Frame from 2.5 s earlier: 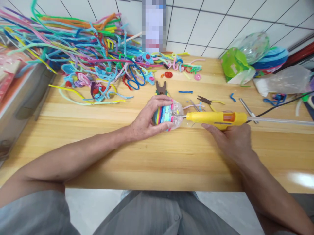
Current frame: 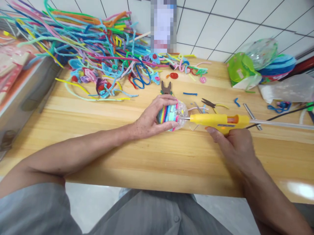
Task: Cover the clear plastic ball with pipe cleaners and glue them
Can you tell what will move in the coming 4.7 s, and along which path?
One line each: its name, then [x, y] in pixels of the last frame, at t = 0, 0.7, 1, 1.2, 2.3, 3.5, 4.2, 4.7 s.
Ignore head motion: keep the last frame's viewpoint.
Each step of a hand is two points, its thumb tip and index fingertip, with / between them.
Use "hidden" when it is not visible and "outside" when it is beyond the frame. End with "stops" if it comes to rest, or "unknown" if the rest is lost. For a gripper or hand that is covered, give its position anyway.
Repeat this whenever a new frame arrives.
yellow hot glue gun: [222, 121] [219, 120] [221, 121] [220, 121] [215, 124] stops
right hand: [206, 127]/[223, 144] [204, 127]/[215, 142] [207, 127]/[225, 146] [205, 127]/[221, 145] [205, 130]/[213, 137] stops

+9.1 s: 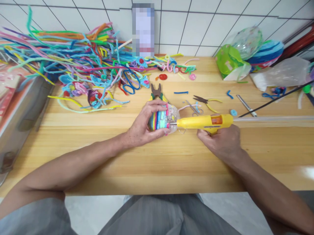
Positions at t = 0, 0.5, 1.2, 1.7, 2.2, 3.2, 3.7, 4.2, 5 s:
yellow hot glue gun: [207, 122] [208, 120] [208, 120] [206, 119] [240, 80] [230, 83] stops
small metal scissors: [193, 109] [193, 109] [193, 109] [193, 109] [193, 109] [194, 107] [203, 107] [183, 125] [183, 125]
right hand: [203, 129]/[211, 135] [202, 127]/[208, 133] [202, 128]/[209, 134] [198, 126]/[202, 130] [232, 89]/[232, 87] [193, 110]/[194, 110] [200, 108]/[201, 108] [181, 124]/[182, 127] [179, 124]/[179, 126]

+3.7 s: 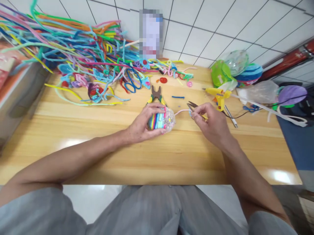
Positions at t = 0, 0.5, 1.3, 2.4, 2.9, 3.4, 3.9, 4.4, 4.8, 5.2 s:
small metal scissors: [196, 114] [179, 128] [178, 127] [176, 126] [178, 127] stops
left hand: [165, 133]/[166, 113] [167, 131]/[167, 111] [166, 130]/[167, 111] [164, 129]/[168, 112] [165, 128]/[167, 112] [162, 125]/[168, 112] [166, 131]/[168, 111] stops
right hand: [193, 114]/[194, 114] [177, 127]/[177, 129] [175, 126]/[174, 128] [174, 126]/[173, 128] stops

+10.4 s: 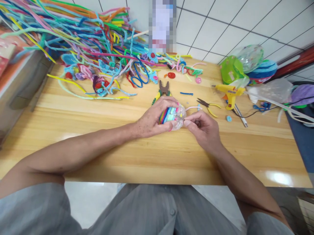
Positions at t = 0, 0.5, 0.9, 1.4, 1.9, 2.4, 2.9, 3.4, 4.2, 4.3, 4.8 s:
small metal scissors: [187, 120] [189, 121] [189, 125] [189, 125] [188, 124] [188, 126] [188, 123] [189, 123] [196, 119] [195, 120] [188, 124]
right hand: [183, 122]/[185, 124] [185, 122]/[186, 124] [185, 125]/[183, 127] [185, 124]/[184, 125] [185, 124]/[184, 125] [186, 123]/[184, 126] [185, 123]/[184, 125] [185, 124]/[184, 124] [190, 118]/[191, 119] [189, 120]/[190, 122] [184, 123]/[184, 125]

